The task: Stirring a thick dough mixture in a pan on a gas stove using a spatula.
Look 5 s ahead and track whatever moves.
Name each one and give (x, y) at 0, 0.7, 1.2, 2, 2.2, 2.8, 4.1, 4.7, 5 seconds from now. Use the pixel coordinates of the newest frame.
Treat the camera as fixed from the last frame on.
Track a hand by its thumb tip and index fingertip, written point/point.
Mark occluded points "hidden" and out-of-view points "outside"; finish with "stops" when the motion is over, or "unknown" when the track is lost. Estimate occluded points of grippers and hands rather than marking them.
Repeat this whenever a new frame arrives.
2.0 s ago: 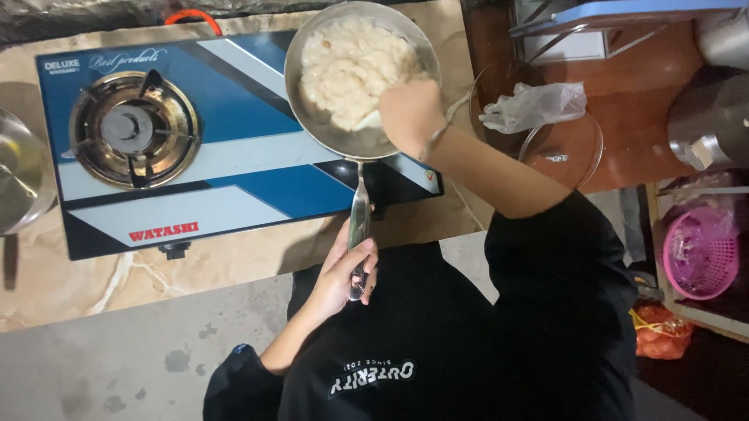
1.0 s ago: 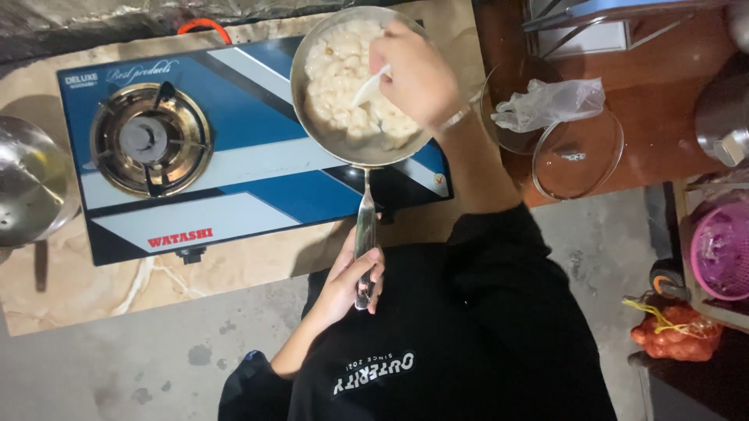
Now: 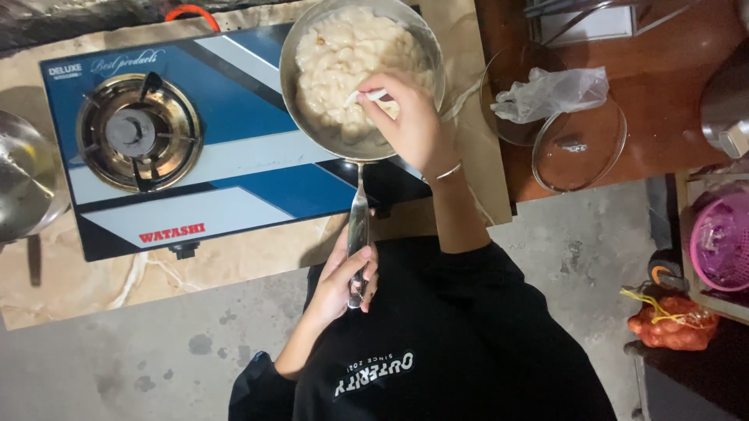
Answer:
white plastic spatula: (360, 97) (389, 86) (414, 96) (351, 60) (350, 60) (419, 75) (343, 67) (392, 48) (414, 53)
right hand: (362, 99)/(358, 97) (398, 77)/(400, 73) (421, 94)/(415, 92) (359, 41)/(355, 53) (362, 39)/(358, 52) (418, 67)/(410, 70) (339, 36)/(340, 52) (380, 36)/(385, 48) (402, 39)/(403, 64)

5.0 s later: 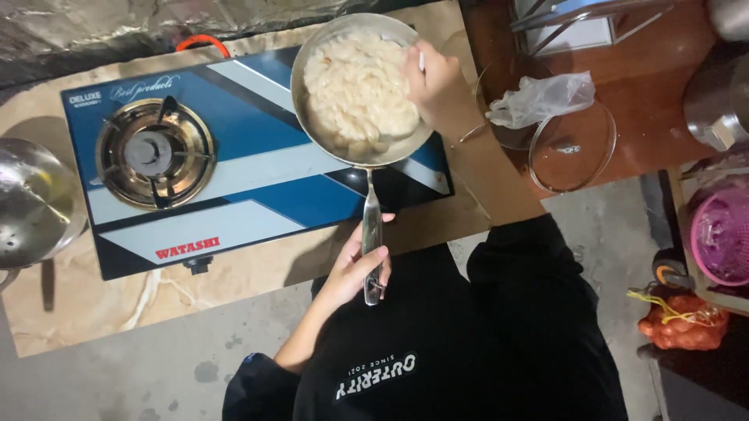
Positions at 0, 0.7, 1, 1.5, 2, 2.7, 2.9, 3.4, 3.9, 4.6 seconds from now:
white plastic spatula: (420, 63) (355, 82) (410, 62) (387, 67) (350, 105) (398, 34) (358, 34) (357, 76) (372, 46) (336, 122)
right hand: (409, 50)/(411, 74) (341, 77)/(345, 93) (387, 53)/(388, 62) (385, 46)/(379, 59) (339, 106)/(351, 119) (402, 14)/(396, 24) (349, 15)/(352, 33) (347, 98)/(359, 99) (367, 38)/(385, 57) (323, 105)/(333, 117)

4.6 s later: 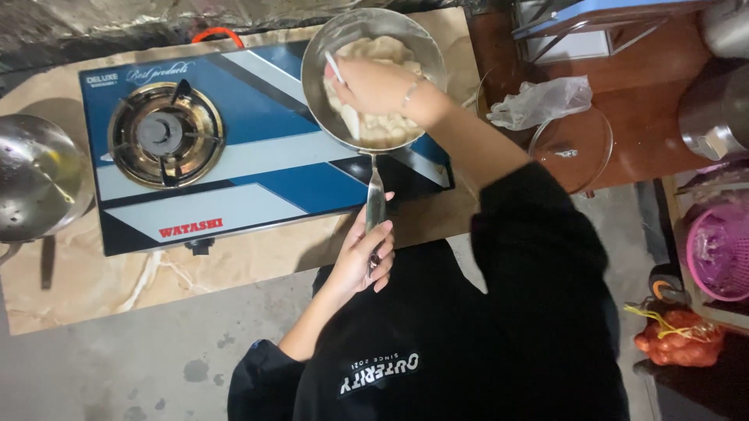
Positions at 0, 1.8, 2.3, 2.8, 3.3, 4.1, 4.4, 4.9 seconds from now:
white plastic spatula: (343, 96) (416, 46) (369, 102) (414, 28) (378, 102) (416, 53) (404, 107) (353, 128)
left hand: (389, 224)/(394, 191) (270, 384)/(272, 389) (330, 214)/(351, 215) (392, 197)/(397, 203) (386, 186)/(389, 201) (386, 186)/(387, 203) stops
right hand: (331, 77)/(340, 91) (417, 31)/(411, 42) (365, 109)/(359, 106) (417, 46)/(417, 41) (376, 80)/(389, 102) (411, 29)/(408, 50) (391, 90)/(413, 115) (353, 135)/(356, 132)

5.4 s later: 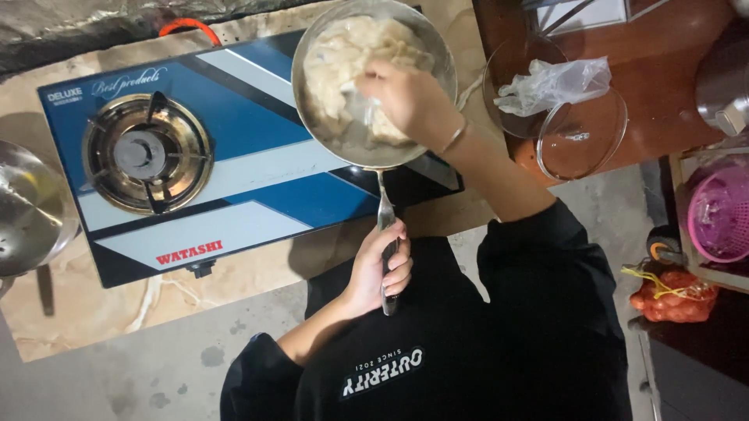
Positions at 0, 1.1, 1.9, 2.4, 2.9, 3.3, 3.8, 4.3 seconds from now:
white plastic spatula: (365, 103) (377, 99) (440, 62) (382, 22) (388, 112) (404, 49) (398, 100) (366, 96)
right hand: (366, 88)/(356, 83) (393, 93)/(378, 92) (463, 37)/(455, 49) outside/(370, 7) (383, 130)/(396, 131) (407, 58)/(403, 47) (396, 80)/(393, 96) (349, 88)/(348, 84)

